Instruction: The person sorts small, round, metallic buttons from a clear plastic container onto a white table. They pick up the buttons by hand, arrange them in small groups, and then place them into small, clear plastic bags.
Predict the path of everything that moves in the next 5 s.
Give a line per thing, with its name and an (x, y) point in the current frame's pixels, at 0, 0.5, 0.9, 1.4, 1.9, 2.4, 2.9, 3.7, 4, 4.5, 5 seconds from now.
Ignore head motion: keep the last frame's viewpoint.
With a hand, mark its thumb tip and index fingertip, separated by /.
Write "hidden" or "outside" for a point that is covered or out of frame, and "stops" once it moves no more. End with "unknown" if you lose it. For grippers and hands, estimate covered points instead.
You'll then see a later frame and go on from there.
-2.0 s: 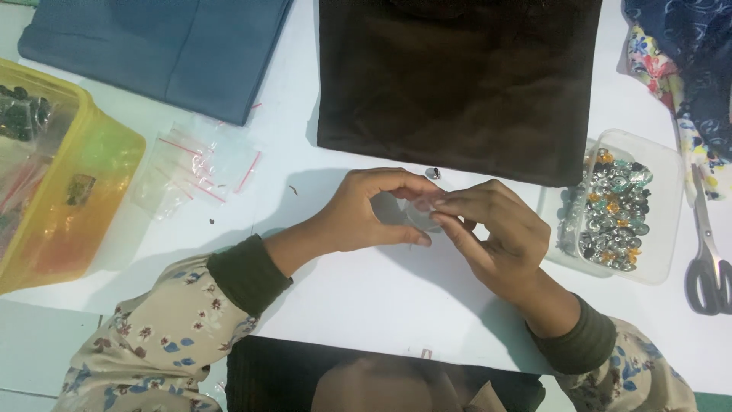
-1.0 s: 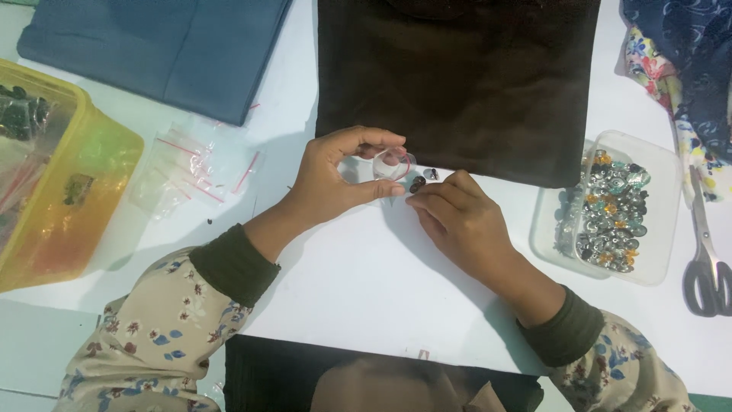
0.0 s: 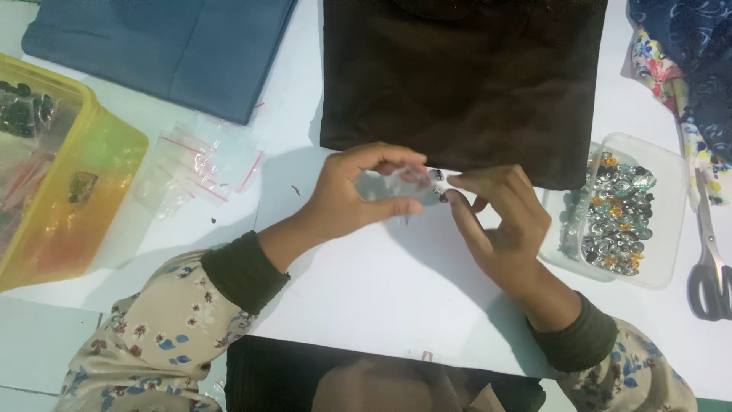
small clear zip bag: (408, 182) (394, 159) (397, 162) (421, 203) (402, 172) (402, 173) (421, 206) (403, 175) (403, 174) (421, 214) (401, 165)
shiny silver button: (436, 175) (436, 175) (436, 175) (436, 175) (436, 175) (436, 175) (435, 176) (434, 177) (438, 175) (433, 207) hidden
left hand: (424, 212)/(423, 162) (410, 184)/(399, 129) (410, 188)/(402, 134) (439, 235)/(440, 175) (417, 195)/(408, 141) (418, 197)/(412, 146) (440, 234)/(443, 176) (418, 198)/(412, 148) (418, 199)/(412, 147) (443, 244)/(445, 182) (419, 184)/(405, 132)
right hand: (450, 188)/(449, 181) (441, 201)/(441, 187) (447, 197)/(446, 190) (449, 204)/(442, 202) (436, 196)/(435, 184) (440, 198)/(438, 192) (441, 213)/(444, 208) (445, 186)/(440, 184) (447, 179)/(442, 175) (440, 213)/(439, 213) (440, 185)/(432, 174)

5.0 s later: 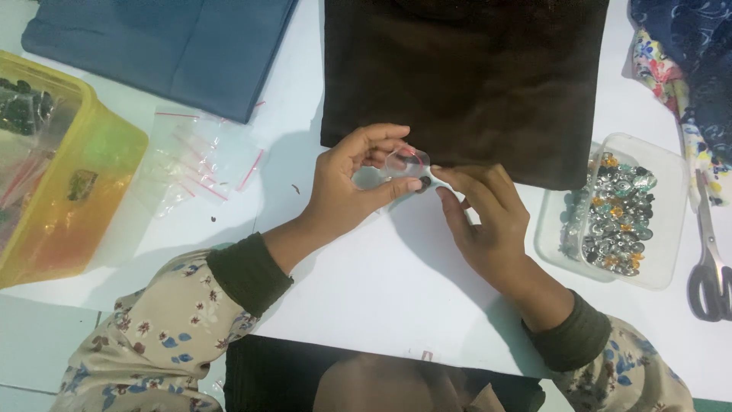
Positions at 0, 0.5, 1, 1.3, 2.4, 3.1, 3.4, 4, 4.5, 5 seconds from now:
small clear zip bag: (404, 165) (401, 168) (413, 186) (412, 186) (426, 195) (414, 207) (418, 200) (333, 209) (17, 241) outside
dark round metallic button: (424, 182) (424, 182) hidden hidden (450, 193) hidden hidden hidden hidden hidden
small metallic button: (419, 190) (419, 195) (450, 188) hidden hidden hidden hidden hidden hidden hidden
left hand: (421, 183)/(409, 132) (420, 184)/(406, 132) (435, 207)/(425, 149) (432, 207)/(426, 152) (434, 221)/(434, 150) (430, 242)/(437, 157) (427, 230)/(441, 170) (352, 228)/(361, 168) (100, 243)/(104, 216) outside
right hand: (443, 185)/(435, 174) (428, 198)/(424, 193) (450, 192)/(453, 185) (460, 188)/(460, 170) (455, 198)/(455, 192) (433, 204)/(436, 197) (447, 189)/(470, 153) (380, 186)/(382, 185) (149, 198)/(155, 184) outside

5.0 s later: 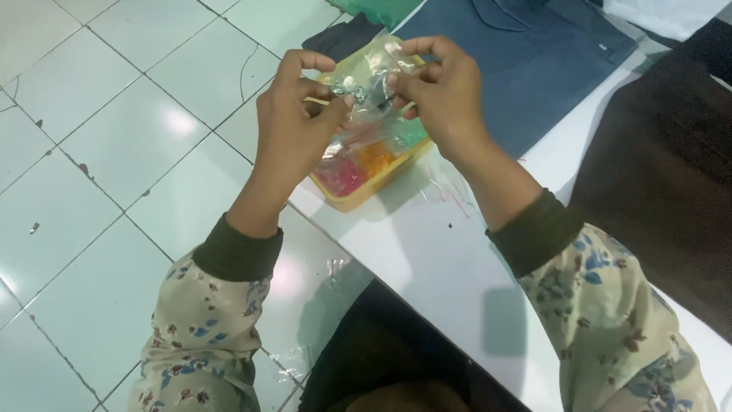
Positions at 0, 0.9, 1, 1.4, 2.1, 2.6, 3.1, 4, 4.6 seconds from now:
small clear zip bag: (369, 82) (361, 104) (355, 102) (368, 111) hidden hidden hidden hidden hidden
left hand: (348, 99)/(332, 73) (356, 127)/(343, 140) (359, 130)/(334, 139) (388, 145)/(397, 142) outside outside outside outside outside
right hand: (388, 75)/(400, 56) (380, 93)/(374, 92) (365, 140)/(382, 121) (451, 101)/(433, 103) outside outside outside outside outside

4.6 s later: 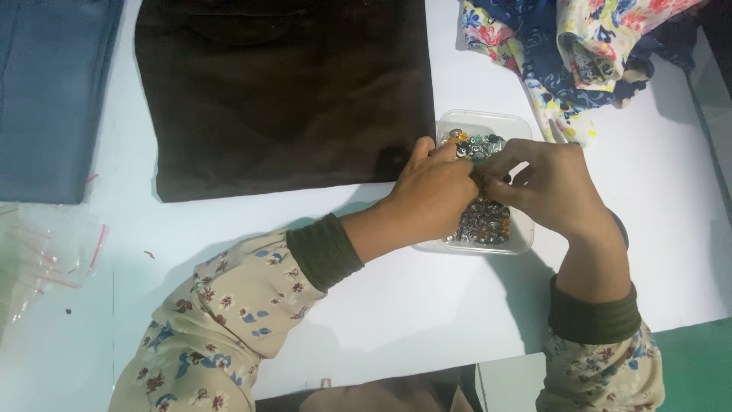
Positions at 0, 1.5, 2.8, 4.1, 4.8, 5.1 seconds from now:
round metallic button: hidden (416, 181) (299, 205) stops
left hand: (445, 202)/(452, 214) (360, 203)/(362, 202) (281, 219)/(274, 199) (466, 152)/(478, 147) (476, 143)/(483, 142) (485, 138)/(484, 146)
right hand: (494, 189)/(485, 178) (405, 195)/(414, 200) (291, 211)/(281, 205) (518, 125)/(515, 108) (510, 143)/(509, 133) (514, 143)/(510, 136)

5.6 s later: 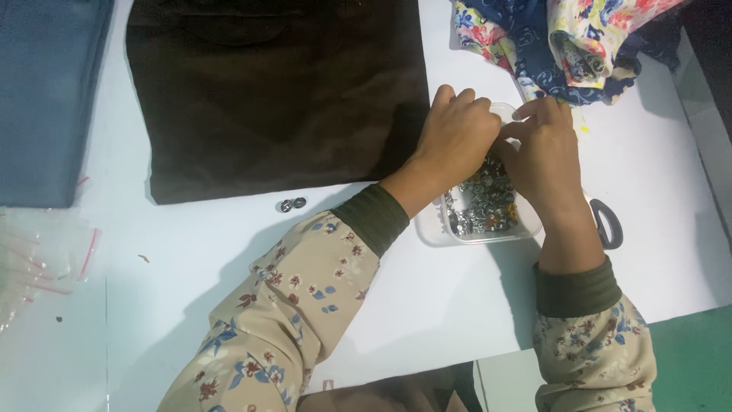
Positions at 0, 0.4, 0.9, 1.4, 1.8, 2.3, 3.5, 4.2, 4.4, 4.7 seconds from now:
round silver button: hidden hidden hidden hidden (425, 154) (278, 217) stops
left hand: (481, 129)/(482, 140) (476, 125)/(479, 130) (476, 130)/(478, 137) (476, 119)/(471, 137) (410, 147)/(408, 157) (260, 228)/(254, 229) (266, 228)/(261, 228) (418, 228)/(429, 233) (464, 159)/(470, 167) (475, 142)/(474, 150)
right hand: (505, 141)/(502, 133) (512, 129)/(513, 124) (512, 128)/(516, 127) (512, 128)/(514, 125) (484, 129)/(491, 134) (297, 233)/(292, 229) (297, 223)/(293, 225) (503, 117)/(499, 108) (500, 138)/(498, 127) (511, 150)/(496, 134)

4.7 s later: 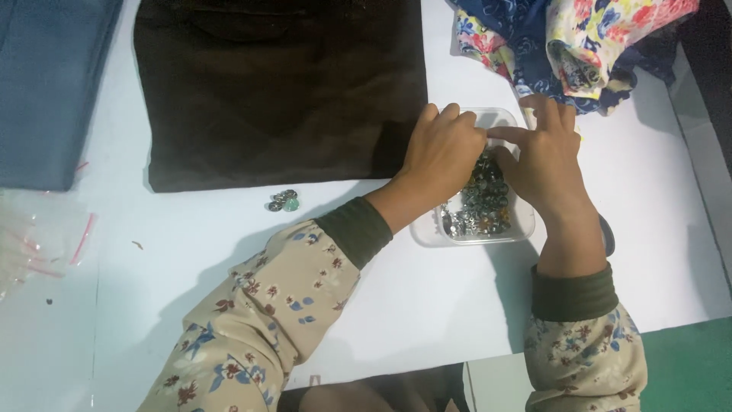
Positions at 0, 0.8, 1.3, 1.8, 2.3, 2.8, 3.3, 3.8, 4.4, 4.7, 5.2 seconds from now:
dark metallic button: hidden hidden hidden hidden hidden (332, 182) (285, 212) (279, 212) stops
dark metallic button: hidden hidden hidden hidden (491, 127) (364, 203) (294, 215) stops
left hand: (471, 142)/(470, 150) (471, 142)/(471, 148) (453, 155)/(460, 163) (456, 146)/(465, 160) (476, 139)/(475, 148) (312, 189)/(314, 177) (255, 223)/(259, 211) (255, 216)/(244, 210) (333, 216)/(333, 209) (434, 167)/(444, 174) (437, 142)/(447, 159)
right hand: (506, 152)/(492, 136) (501, 145)/(499, 138) (506, 142)/(508, 135) (501, 143)/(502, 139) (504, 122)/(502, 121) (351, 215)/(354, 213) (282, 218)/(285, 215) (286, 217)/(288, 212) (361, 179)/(359, 173) (489, 135)/(485, 127) (491, 170)/(477, 159)

